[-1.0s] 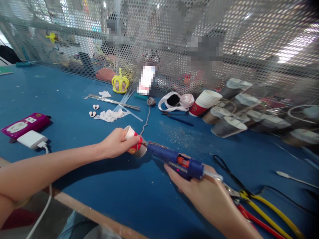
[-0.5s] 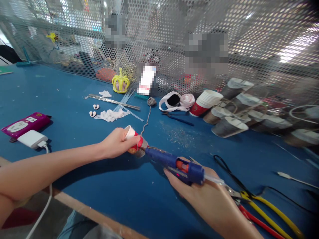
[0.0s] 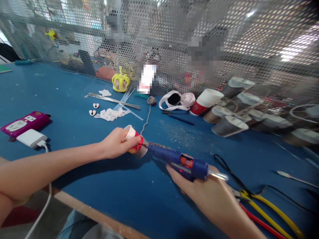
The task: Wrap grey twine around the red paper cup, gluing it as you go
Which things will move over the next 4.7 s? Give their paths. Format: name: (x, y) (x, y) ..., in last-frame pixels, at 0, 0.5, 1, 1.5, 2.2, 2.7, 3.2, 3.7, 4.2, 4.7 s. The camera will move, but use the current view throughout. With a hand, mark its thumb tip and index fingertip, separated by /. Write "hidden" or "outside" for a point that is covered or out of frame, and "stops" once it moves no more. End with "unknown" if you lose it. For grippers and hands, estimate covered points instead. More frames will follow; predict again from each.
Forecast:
blue hot glue gun: (182, 164) (183, 158) (183, 158) (182, 156) (181, 155) (180, 162) (176, 166) (176, 166) (199, 148) (199, 132)
left hand: (141, 138)/(134, 148) (141, 141)/(132, 151) (141, 143)/(133, 153) (140, 144)/(133, 154) (139, 145)/(131, 154) (140, 138)/(137, 147) unknown
right hand: (170, 162)/(173, 175) (170, 160)/(176, 175) (170, 159)/(175, 173) (173, 164)/(168, 166) (176, 162)/(167, 169) (172, 163)/(174, 175) (167, 167)/(174, 180) (167, 168)/(172, 178) (177, 155)/(182, 165) (190, 134)/(194, 139)

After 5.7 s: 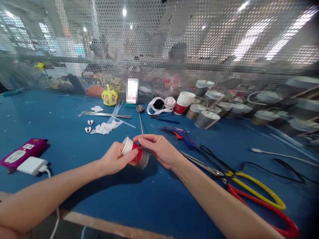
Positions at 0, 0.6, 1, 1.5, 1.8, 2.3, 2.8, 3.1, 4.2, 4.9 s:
grey twine: (142, 127) (141, 130) (146, 130) (149, 129) (146, 129) (146, 128) (146, 125) (145, 122) stops
left hand: (138, 151)/(131, 163) (138, 152)/(133, 163) (139, 150)/(135, 157) (139, 152)/(136, 159) (139, 154)/(132, 163) (138, 155)/(131, 165) (137, 156)/(132, 168) (137, 157)/(129, 167) (137, 159)/(133, 166) (137, 158)/(131, 164)
right hand: (138, 140)/(135, 140) (137, 146)/(138, 150) (143, 140)/(145, 143) (143, 140)/(145, 144) (142, 142)/(143, 146) (142, 142)/(143, 146) (142, 143)/(143, 148) stops

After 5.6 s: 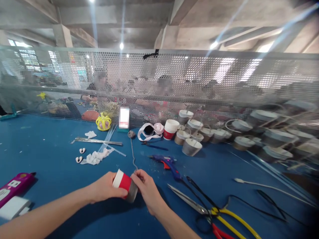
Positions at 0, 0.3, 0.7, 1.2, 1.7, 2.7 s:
grey twine: (134, 155) (133, 155) (132, 154) (130, 155) (129, 156) (123, 155)
left hand: (127, 191)/(127, 188) (131, 180)/(129, 187) (126, 179)/(126, 189) (125, 183)/(117, 195) (124, 187)/(116, 197) (126, 183)/(116, 195)
right hand: (131, 173)/(134, 179) (131, 174)/(134, 180) (129, 174)/(132, 180) (131, 174)/(132, 177) (128, 177)/(130, 181) (127, 174)/(117, 174)

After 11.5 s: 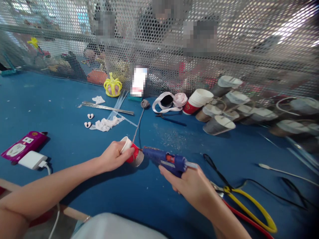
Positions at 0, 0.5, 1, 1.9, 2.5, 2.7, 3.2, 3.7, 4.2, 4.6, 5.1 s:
red paper cup: (132, 152) (132, 152) (131, 152) (132, 152) (133, 153) (133, 152) (137, 159) (136, 159) (135, 158) (136, 160) (136, 161)
blue hot glue gun: (167, 161) (168, 165) (168, 164) (182, 141) (179, 134) (180, 135) (182, 138) stops
grey twine: (138, 125) (138, 125) (138, 125) (138, 125) (138, 125) (138, 125) (140, 126) (143, 125) (151, 128) stops
right hand: (161, 166)/(167, 177) (161, 171)/(171, 181) (161, 170)/(168, 180) (174, 147)/(174, 149) (179, 134)/(181, 133) (181, 135)/(181, 135) (135, 145)/(129, 145) (139, 144)/(138, 147) (150, 138)/(149, 140) (149, 138)/(150, 142) (146, 141)/(146, 145)

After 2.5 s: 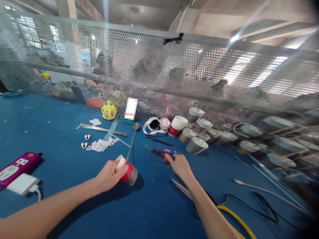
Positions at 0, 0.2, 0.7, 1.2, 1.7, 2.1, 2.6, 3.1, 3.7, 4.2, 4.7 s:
red paper cup: (127, 171) (127, 171) (130, 177) stops
grey twine: (132, 145) (132, 145) (133, 145) (135, 145) (142, 147) (142, 147) (140, 148) (138, 148) stops
left hand: (128, 164)/(121, 177) (128, 164)/(121, 176) (131, 174)/(124, 188) (131, 170)/(123, 183) (130, 165)/(123, 179) (131, 169)/(121, 182) (131, 172)/(120, 184) (130, 174)/(117, 186) stops
right hand: (166, 154)/(168, 153) (168, 154)/(167, 155) (129, 163)/(124, 164) (133, 162)/(132, 164) (141, 156)/(141, 158) (141, 156)/(142, 160) (138, 159)/(138, 163) (136, 161)/(136, 166) (135, 163)/(135, 168) stops

